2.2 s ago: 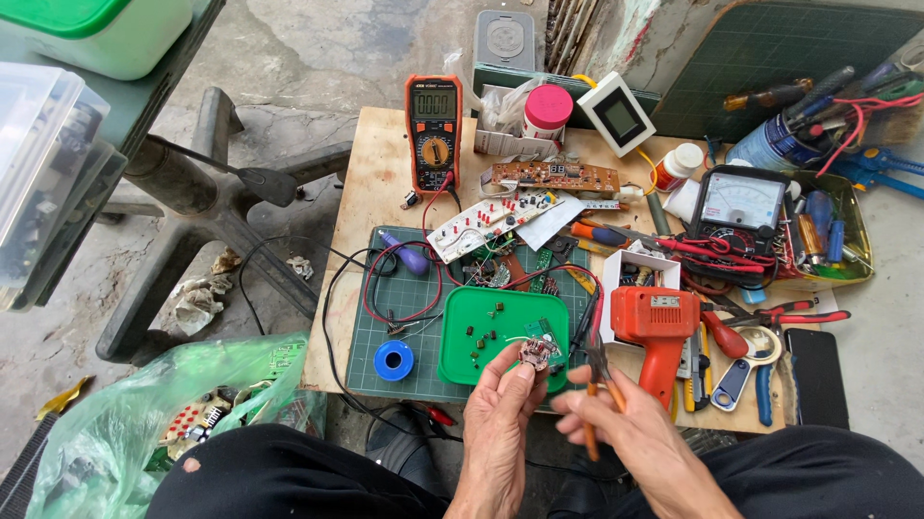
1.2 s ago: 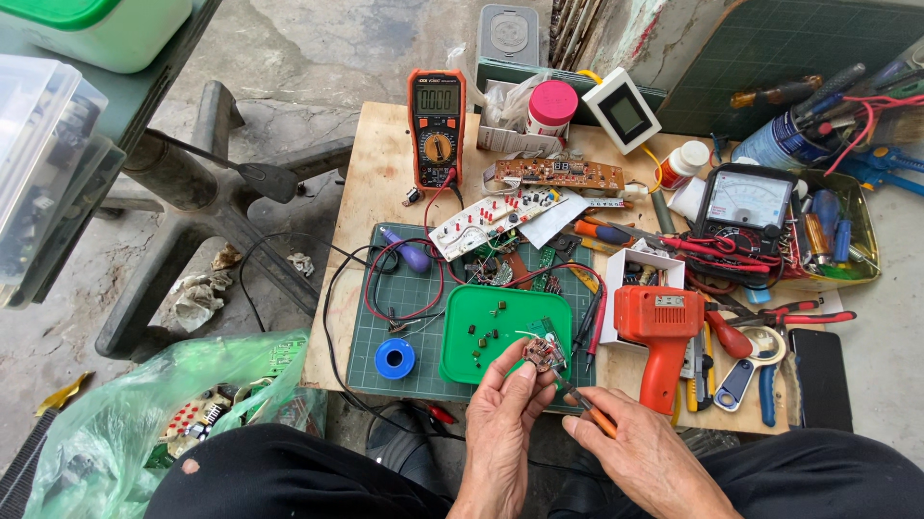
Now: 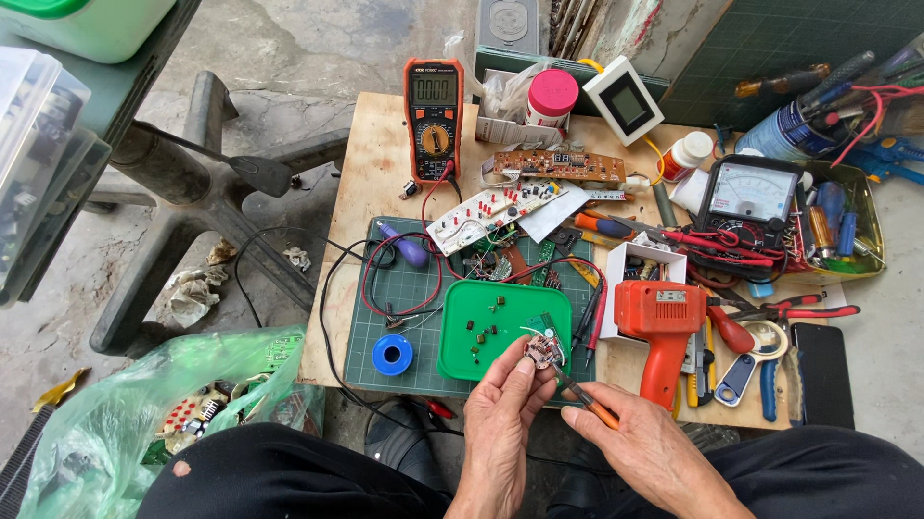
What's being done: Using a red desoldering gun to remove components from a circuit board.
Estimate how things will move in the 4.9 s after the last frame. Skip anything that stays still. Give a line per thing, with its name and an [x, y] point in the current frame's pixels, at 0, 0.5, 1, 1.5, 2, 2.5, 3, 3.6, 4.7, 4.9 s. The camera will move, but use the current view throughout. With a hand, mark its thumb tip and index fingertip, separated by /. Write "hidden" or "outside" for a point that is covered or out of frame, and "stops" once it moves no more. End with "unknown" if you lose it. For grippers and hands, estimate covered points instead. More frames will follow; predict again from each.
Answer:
small round circuit board with wires: [543, 350] [543, 351] [545, 353] [547, 354] [548, 357] [547, 362] [561, 374] [569, 384] [576, 381] [576, 380]
orange-handled wire cutters: [591, 402] [590, 404] [593, 404] [593, 404] [587, 408] [590, 409] [627, 364] [599, 353] [613, 361] [614, 360]
left hand: [527, 362]/[529, 337] [529, 363]/[530, 336] [532, 365]/[532, 337] [535, 366]/[534, 338] [535, 362]/[537, 347] [532, 364]/[533, 353] [546, 372]/[551, 363] [556, 377]/[563, 365] [556, 376]/[562, 361] [557, 375]/[565, 358]
right hand: [566, 413]/[562, 397] [566, 412]/[564, 400] [566, 412]/[564, 399] [569, 411]/[574, 398] [559, 414]/[603, 434] [569, 418]/[597, 437] [596, 355]/[589, 364] [574, 371]/[568, 373] [588, 365]/[583, 364] [590, 365]/[584, 363]

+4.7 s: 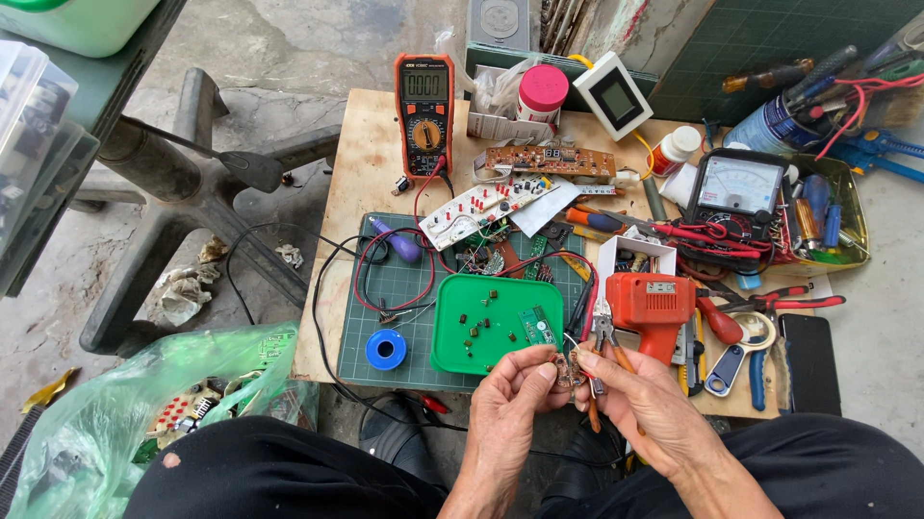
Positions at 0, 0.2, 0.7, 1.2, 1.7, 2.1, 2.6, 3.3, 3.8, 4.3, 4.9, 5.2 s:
small round circuit board with wires: [569, 372] [568, 372] [568, 379] [581, 384] [586, 391] [584, 391] [581, 387] [575, 384] [560, 382] [554, 382] [575, 386] [569, 384]
left hand: [549, 368]/[554, 353] [550, 367]/[558, 350] [574, 372]/[568, 374] [569, 374]/[579, 376] [575, 386]/[588, 396] [571, 381]/[579, 387] [573, 383]/[579, 381] [581, 392]/[585, 376] [572, 389]/[566, 379] [562, 389]/[555, 379] [584, 397]/[585, 388] [579, 391]/[571, 376]
right hand: [580, 357]/[576, 356] [583, 356]/[576, 355] [583, 362]/[578, 362] [588, 362]/[580, 369] [595, 373]/[580, 373] [589, 367]/[582, 371] [585, 365]/[580, 367] [593, 365]/[585, 363] [576, 368]/[576, 370] [566, 370]/[567, 370] [593, 368]/[580, 369] [589, 366]/[584, 372]

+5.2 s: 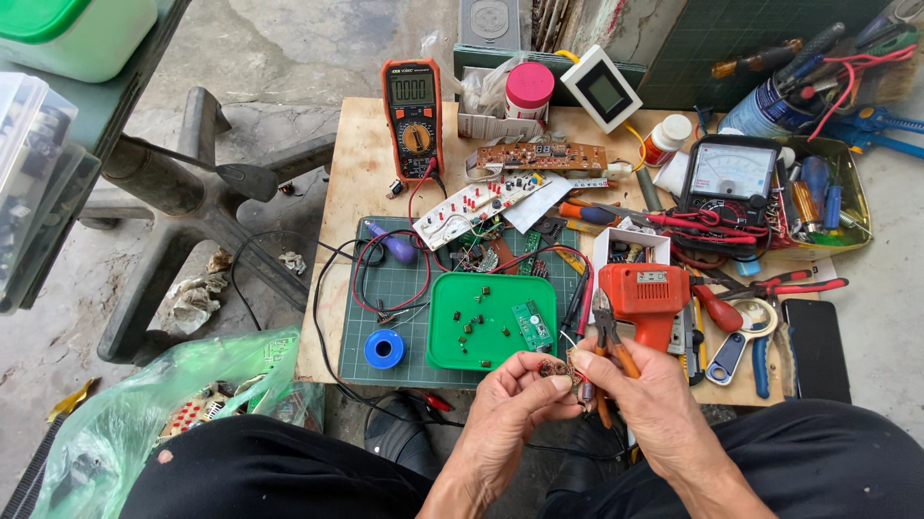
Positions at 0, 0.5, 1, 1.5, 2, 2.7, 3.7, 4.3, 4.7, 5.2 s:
small round circuit board with wires: [559, 373] [565, 371] [569, 375] [555, 367] [556, 359] [547, 354] stops
orange-handled wire cutters: [608, 343] [600, 341] [602, 342] [619, 340] [619, 331] [616, 325] [606, 332] [607, 331] [610, 328] [616, 336]
left hand: [567, 379]/[561, 366] [561, 368]/[562, 365] [559, 371]/[568, 373] [558, 373]/[556, 366] [538, 385]/[551, 367] [548, 365]/[545, 338] [545, 369]/[537, 338] [545, 363]/[543, 344] stops
right hand: [578, 355]/[574, 362] [574, 356]/[571, 358] [577, 358]/[572, 365] [591, 348]/[575, 335] [576, 356]/[578, 347] [572, 354]/[576, 341] [569, 357]/[569, 347] [571, 356]/[571, 342] [572, 354]/[572, 340] [582, 342]/[580, 335]

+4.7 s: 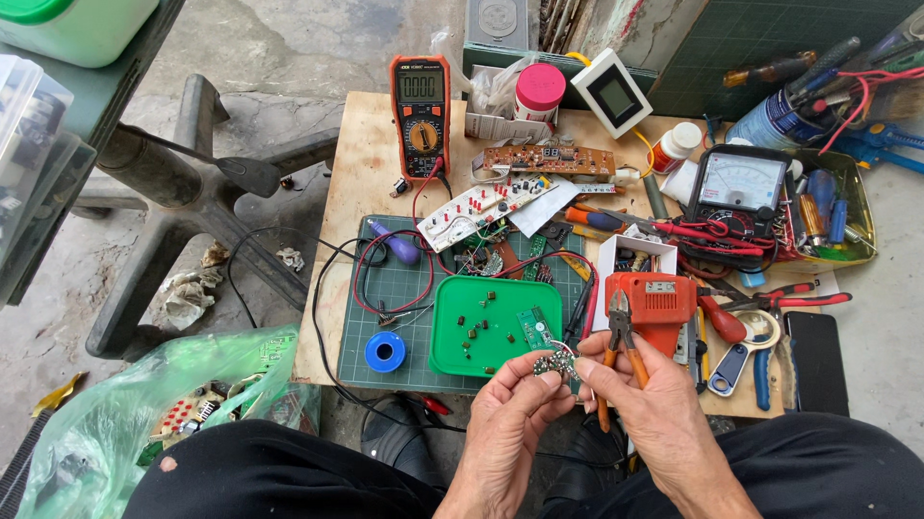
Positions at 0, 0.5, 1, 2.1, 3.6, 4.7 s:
small round circuit board with wires: [556, 368] [556, 362] [577, 366] [573, 292] [512, 230] [515, 232]
orange-handled wire cutters: [619, 340] [625, 348] [629, 330] [642, 251] [565, 197] [567, 203]
left hand: [555, 374]/[551, 358] [557, 375]/[549, 357] [565, 390]/[581, 376] [555, 303]/[546, 285] [515, 239]/[509, 216] [513, 238]/[510, 218]
right hand: [580, 365]/[579, 350] [591, 354]/[587, 346] [598, 353]/[592, 339] [590, 285]/[580, 276] [542, 225]/[528, 210] [536, 236]/[531, 216]

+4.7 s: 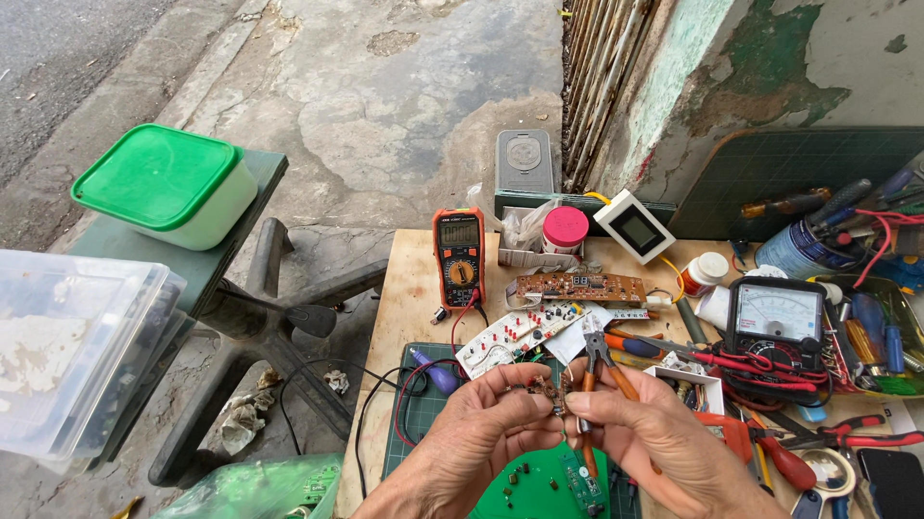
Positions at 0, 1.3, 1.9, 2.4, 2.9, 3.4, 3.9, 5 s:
small round circuit board with wires: [550, 392] [556, 397] [550, 407] [562, 411] [565, 414] [560, 426] [563, 416] [548, 419]
orange-handled wire cutters: [598, 363] [603, 369] [605, 371] [601, 375] [601, 378] [591, 388] [593, 381] [589, 394]
left hand: [548, 403]/[545, 376] [557, 405]/[554, 379] [566, 423]/[558, 394] [556, 422]/[563, 401] [560, 429]/[563, 399] [550, 434]/[553, 437] [554, 425]/[553, 412] [543, 432]/[528, 419]
right hand: [571, 397]/[564, 373] [578, 408]/[574, 388] [577, 402]/[577, 384] [576, 413]/[575, 399] [579, 416]/[575, 399] [573, 431]/[564, 411] [575, 417]/[567, 405] [563, 428]/[571, 393]

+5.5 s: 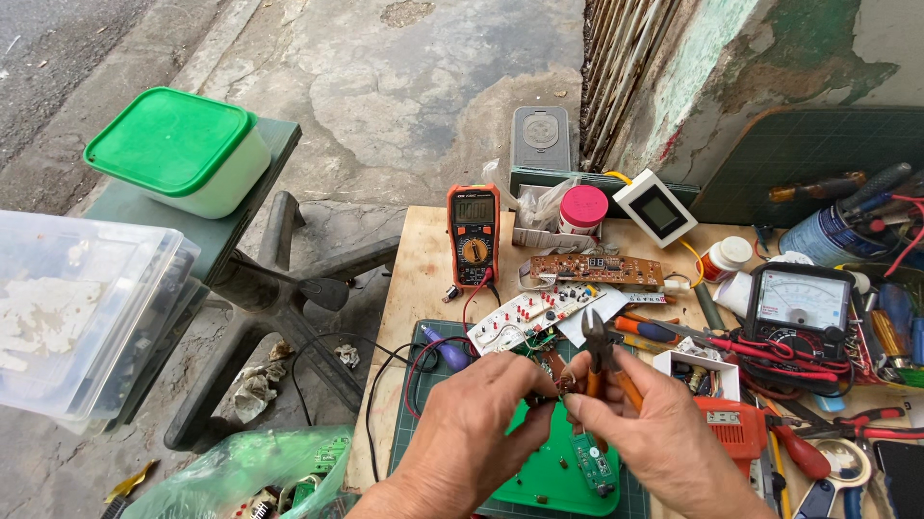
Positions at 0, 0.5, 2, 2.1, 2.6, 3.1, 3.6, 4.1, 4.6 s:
small round circuit board with wires: [562, 392] [571, 407] [584, 408] [582, 411] [571, 417] [567, 464] [577, 489] stops
orange-handled wire cutters: [602, 362] [613, 374] [624, 371] [625, 374] [614, 376] [621, 403] outside outside outside
left hand: [549, 405]/[544, 397] [561, 411]/[552, 402] [586, 437]/[586, 412] [578, 433]/[582, 410] [564, 427]/[568, 425] [573, 486]/[567, 455] [586, 503]/[574, 474] [581, 506]/[572, 486] [581, 510]/[575, 488]
right hand: [570, 401]/[571, 372] [582, 417]/[575, 394] [589, 414]/[588, 383] [590, 417]/[590, 394] [581, 423]/[580, 404] [589, 453]/[586, 420] outside outside outside

